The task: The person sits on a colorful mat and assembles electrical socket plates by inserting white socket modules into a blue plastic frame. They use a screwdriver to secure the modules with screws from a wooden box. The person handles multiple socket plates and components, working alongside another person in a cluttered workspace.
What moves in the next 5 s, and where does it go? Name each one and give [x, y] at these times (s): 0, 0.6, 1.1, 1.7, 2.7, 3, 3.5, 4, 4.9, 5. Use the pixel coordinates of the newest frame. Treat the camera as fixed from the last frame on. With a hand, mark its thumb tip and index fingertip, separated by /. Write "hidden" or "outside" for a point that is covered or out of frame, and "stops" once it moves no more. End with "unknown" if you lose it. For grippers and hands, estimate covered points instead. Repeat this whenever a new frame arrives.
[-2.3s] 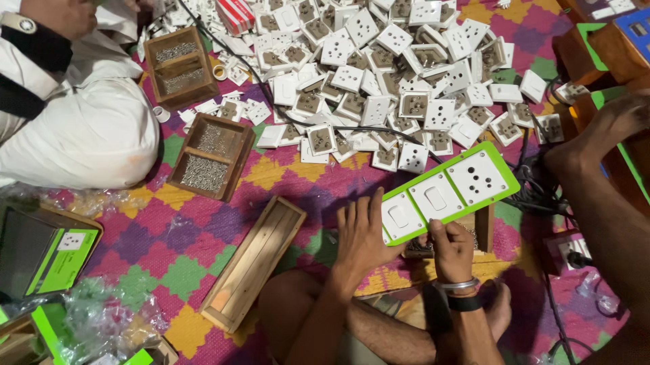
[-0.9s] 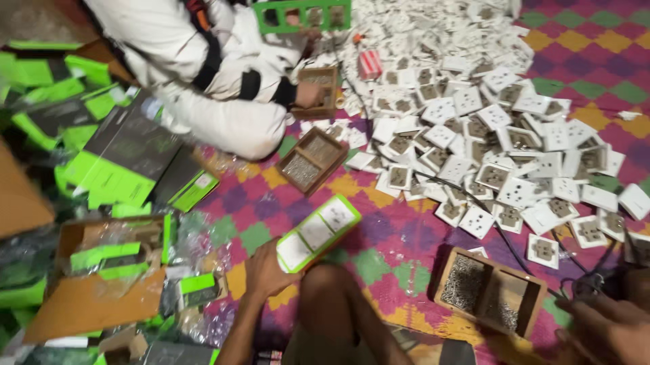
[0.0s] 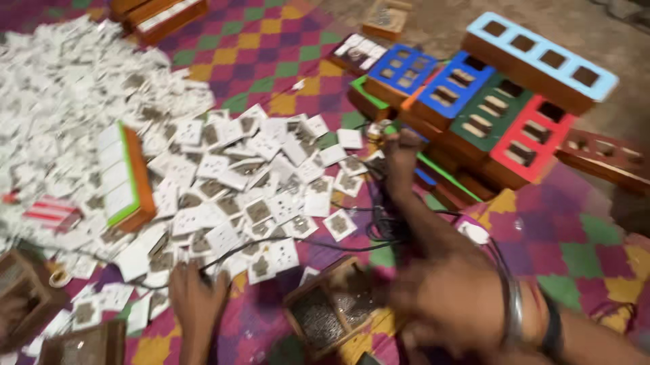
light blue four-slot frame plate: [540, 55] [588, 43] [549, 43] outside [254, 364] [307, 277] [280, 290] [197, 308] [271, 292] [276, 282]
long orange wooden switchboard box: [528, 75] [570, 63] [542, 76] outside outside stops
right hand: [417, 137]/[432, 137] [416, 134]/[429, 143] [417, 123]/[431, 128] [333, 364]/[285, 331] [328, 268]/[321, 253] [355, 232]/[351, 233] [339, 231]/[338, 222] [314, 253]/[324, 232] [260, 329]/[250, 305] [278, 313]/[276, 292]

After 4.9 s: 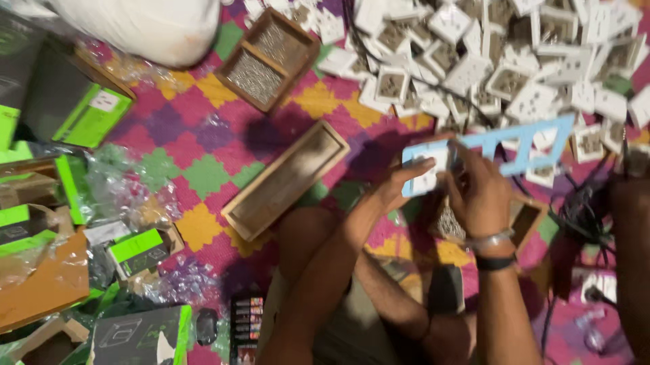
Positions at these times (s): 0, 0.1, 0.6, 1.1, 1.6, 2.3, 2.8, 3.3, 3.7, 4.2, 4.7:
light blue four-slot frame plate: [490, 154] [481, 148] [464, 136] [481, 144] [473, 162] [467, 156] [476, 172] [481, 159] [468, 149] [475, 155] [473, 142]
white socket module: [429, 167] [428, 168] [414, 161] [422, 165] [418, 176] [425, 169] [444, 186] [452, 172] [446, 164] [450, 170] [435, 160]
left hand: [428, 161]/[443, 142] [431, 161]/[438, 146] [414, 154]/[423, 129] [412, 146]/[432, 134] [414, 167]/[426, 162] [426, 169]/[435, 149] [443, 175]/[453, 173] [449, 162]/[463, 147] [451, 162]/[457, 139] [446, 158]/[462, 154] [425, 156]/[440, 146]
right hand: [440, 176]/[454, 147] [458, 176]/[475, 157] [452, 222]/[453, 216] [463, 212]/[467, 204] [438, 193]/[434, 190] [444, 184]/[439, 187] [466, 200]/[466, 198] [469, 189]/[468, 195] [460, 181]/[461, 187] [461, 180]/[472, 186] [457, 220]/[458, 220]

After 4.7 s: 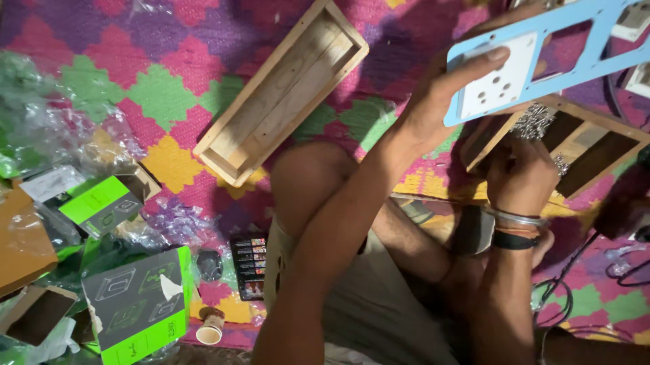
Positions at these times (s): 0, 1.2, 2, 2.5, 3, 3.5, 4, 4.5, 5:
light blue four-slot frame plate: [579, 46] [620, 65] [535, 46] [573, 63] [556, 61] [564, 54] [562, 58] [552, 45] [571, 52]
white socket module: [498, 76] [495, 100] [473, 72] [490, 97] [513, 70] [521, 84] [518, 88] [498, 62] [491, 85]
left hand: [485, 73]/[510, 47] [485, 74]/[521, 49] [473, 59]/[497, 38] [480, 80]/[510, 79] [504, 57]/[523, 60] [516, 65]/[543, 55] [518, 75]/[545, 49] [484, 45]/[517, 50] [487, 62]/[518, 38]
right hand: [501, 154]/[502, 155] [498, 145]/[493, 136] [456, 107]/[459, 119] [498, 164]/[497, 168] [523, 143]/[530, 150] [585, 100]/[575, 104] [568, 72]/[572, 95] [505, 144]/[511, 142] [514, 145]/[524, 143]

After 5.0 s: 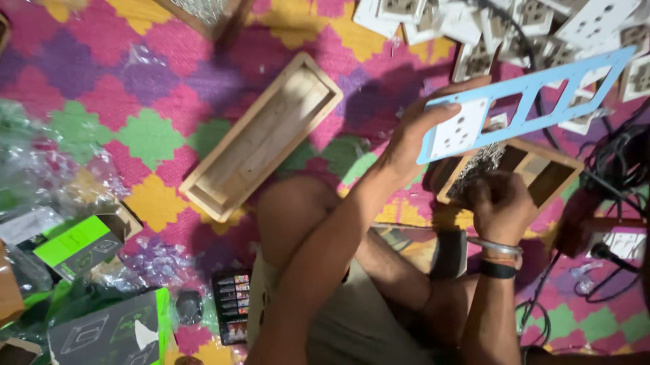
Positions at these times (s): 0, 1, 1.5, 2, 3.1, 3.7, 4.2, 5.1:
light blue four-slot frame plate: [528, 103] [580, 124] [596, 93] outside [581, 36] [579, 53] [613, 51] [579, 41]
white socket module: [457, 129] [485, 138] [467, 127] [526, 160] [482, 98] [485, 110] [504, 114] [484, 99]
left hand: [452, 108]/[479, 86] [472, 107]/[517, 96] [438, 91]/[493, 81] [497, 202]/[558, 159] [468, 124]/[489, 93] [470, 134]/[487, 105] [489, 139]/[508, 113] [468, 125]/[488, 96]
right hand: [481, 182]/[490, 180] [482, 142]/[480, 133] [551, 147]/[539, 160] outside/[637, 166] [473, 167]/[481, 160] [525, 162]/[520, 159] [540, 132]/[534, 127] [519, 118]/[517, 117]

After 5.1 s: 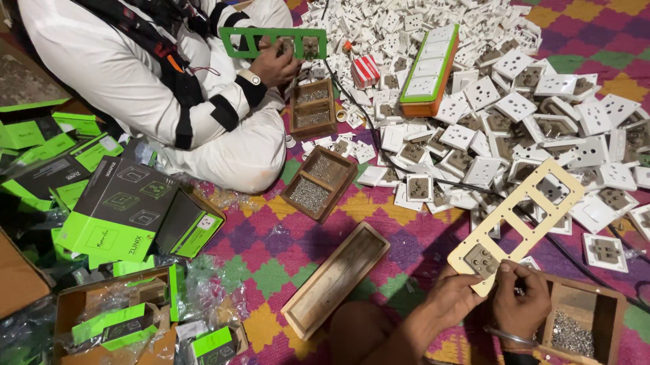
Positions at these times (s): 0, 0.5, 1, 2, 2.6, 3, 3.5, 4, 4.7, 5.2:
light blue four-slot frame plate: [518, 224] [497, 223] [507, 223] [509, 203] [510, 213] [515, 207] [502, 209] [497, 212] [497, 213] [491, 212]
white socket module: [481, 261] [469, 258] [473, 260] [476, 247] [476, 263] [483, 259] [476, 258] [474, 260] stops
left hand: [479, 279]/[487, 260] [470, 273]/[474, 253] [472, 276]/[476, 257] [478, 264]/[475, 247] [477, 279]/[476, 264] [483, 277]/[483, 269] [477, 273]/[475, 262] [477, 279]/[472, 262] [474, 276]/[466, 261] [470, 275]/[469, 262]
right hand: [508, 269]/[510, 270] [492, 288]/[501, 271] [521, 294]/[519, 284] [544, 332]/[552, 329] [507, 296]/[507, 296] [499, 281]/[495, 285] [490, 277]/[491, 279] [486, 283]/[489, 285] [482, 283]/[489, 280] [480, 309]/[498, 292]

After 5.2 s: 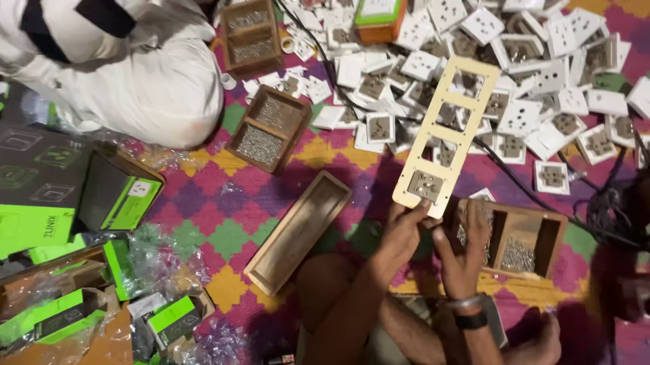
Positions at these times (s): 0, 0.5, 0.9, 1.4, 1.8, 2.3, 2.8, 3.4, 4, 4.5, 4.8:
light blue four-slot frame plate: [447, 137] [455, 136] [534, 166] [544, 190] [517, 178] [510, 177] [551, 199] [510, 168] [499, 167] [498, 167] [506, 173]
white socket module: [425, 186] [429, 186] [464, 211] [458, 214] [442, 213] [440, 212] [471, 226] [462, 216] [461, 215] [463, 218] [466, 223]
left hand: [425, 202]/[424, 189] [428, 206]/[428, 194] [440, 225]/[460, 198] [454, 250]/[446, 185] [450, 235]/[434, 177] [457, 227]/[436, 184] [452, 247]/[494, 223] [453, 227]/[466, 208] [453, 230]/[462, 206] [455, 233]/[459, 203] [462, 238]/[460, 202]
right hand: [435, 235]/[451, 217] [442, 238]/[448, 226] [522, 200]/[509, 192] [516, 213]/[510, 200] [506, 225]/[496, 219] [494, 230]/[488, 226] [530, 208]/[525, 208] [531, 234]/[533, 232] [501, 267]/[517, 265] [519, 256]/[523, 254] [473, 236]/[474, 225]

